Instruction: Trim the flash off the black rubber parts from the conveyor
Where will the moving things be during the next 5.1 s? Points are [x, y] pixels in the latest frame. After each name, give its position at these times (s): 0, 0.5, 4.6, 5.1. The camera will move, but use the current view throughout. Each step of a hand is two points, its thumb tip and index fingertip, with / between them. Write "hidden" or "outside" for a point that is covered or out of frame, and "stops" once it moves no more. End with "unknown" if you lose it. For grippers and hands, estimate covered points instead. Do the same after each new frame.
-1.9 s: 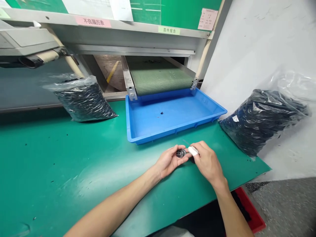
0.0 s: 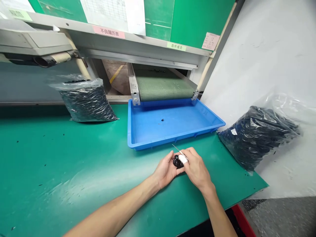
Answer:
left hand: [174, 152]/[181, 155] [174, 150]/[181, 158] [77, 70]/[83, 71] [84, 85]/[86, 84]

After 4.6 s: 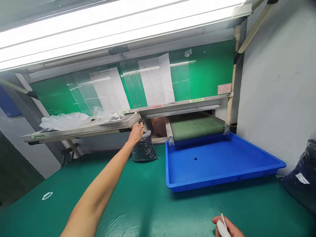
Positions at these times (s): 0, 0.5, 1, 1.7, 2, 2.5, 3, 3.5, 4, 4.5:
thin metal trimming tool: hidden hidden [221, 218] [230, 212] [241, 216] [242, 208] [243, 202] [240, 201] [243, 202] [246, 212]
small black rubber ring: [196, 159] [196, 159] [196, 159] [209, 157] [221, 208] [214, 194] [213, 192] [214, 194] [215, 195] [215, 197]
left hand: [143, 129]/[145, 128] [144, 135]/[145, 134] [176, 142]/[178, 141] [211, 158]/[209, 158] [222, 208]/[217, 204] [213, 194]/[211, 189] [213, 191]/[213, 190] [214, 191]/[215, 192] [215, 194]/[215, 193] [216, 195]/[215, 194]

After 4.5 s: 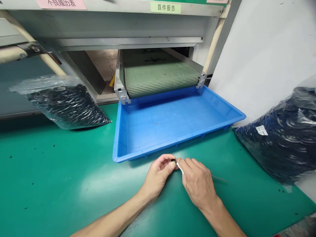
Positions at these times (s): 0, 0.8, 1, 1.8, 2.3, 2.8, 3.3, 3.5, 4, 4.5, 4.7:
thin metal trimming tool: [202, 171] [207, 166] [207, 166] [206, 166] [203, 179] [214, 176] [208, 174] [215, 179] [280, 203] outside outside
small black rubber ring: [174, 162] [176, 161] [175, 161] [176, 164] [176, 162] [169, 157] [170, 158] [171, 159] [174, 161] [180, 164] [180, 165]
left hand: [175, 163]/[175, 159] [175, 163]/[176, 157] [175, 162]/[176, 157] [176, 164]/[178, 160] [176, 163]/[177, 159] [169, 155]/[172, 154] [171, 159]/[171, 153] [171, 160]/[171, 154] [178, 166]/[175, 155] [182, 169]/[179, 158] [182, 170]/[180, 159]
right hand: [186, 165]/[177, 163] [186, 165]/[179, 159] [188, 166]/[179, 161] [187, 167]/[179, 161] [187, 169]/[180, 170] [197, 161]/[190, 157] [198, 168]/[192, 171] [201, 169]/[194, 170] [272, 193]/[266, 190] [303, 213]/[276, 181] [311, 222]/[284, 188]

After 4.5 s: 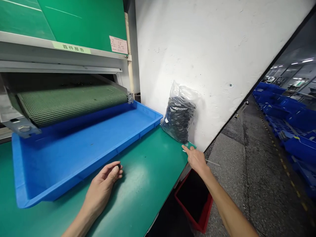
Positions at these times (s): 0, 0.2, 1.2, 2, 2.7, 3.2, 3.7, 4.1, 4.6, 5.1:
thin metal trimming tool: [201, 159] [203, 160] [215, 172] [177, 170] [204, 162] [191, 154] [179, 148] [199, 159] [208, 168] [179, 144]
right hand: [191, 153]/[182, 145] [194, 155]/[186, 146] [211, 168]/[207, 163] [167, 166]/[157, 158] [198, 159]/[195, 158] unknown

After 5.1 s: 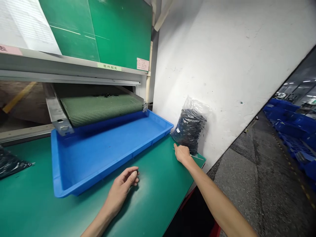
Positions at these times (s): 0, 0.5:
thin metal trimming tool: [189, 155] [197, 162]
right hand: [175, 152]/[174, 144] [188, 156]/[181, 148]

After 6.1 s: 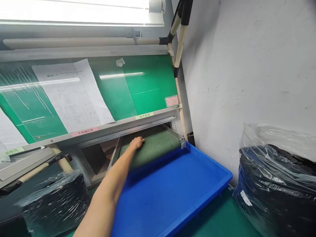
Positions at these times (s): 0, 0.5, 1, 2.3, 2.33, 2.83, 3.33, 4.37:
bunch of black rubber parts: [143, 140] [147, 141] hidden outside stops
left hand: [145, 141]/[142, 141] [148, 141]/[148, 143] outside outside outside outside outside unknown

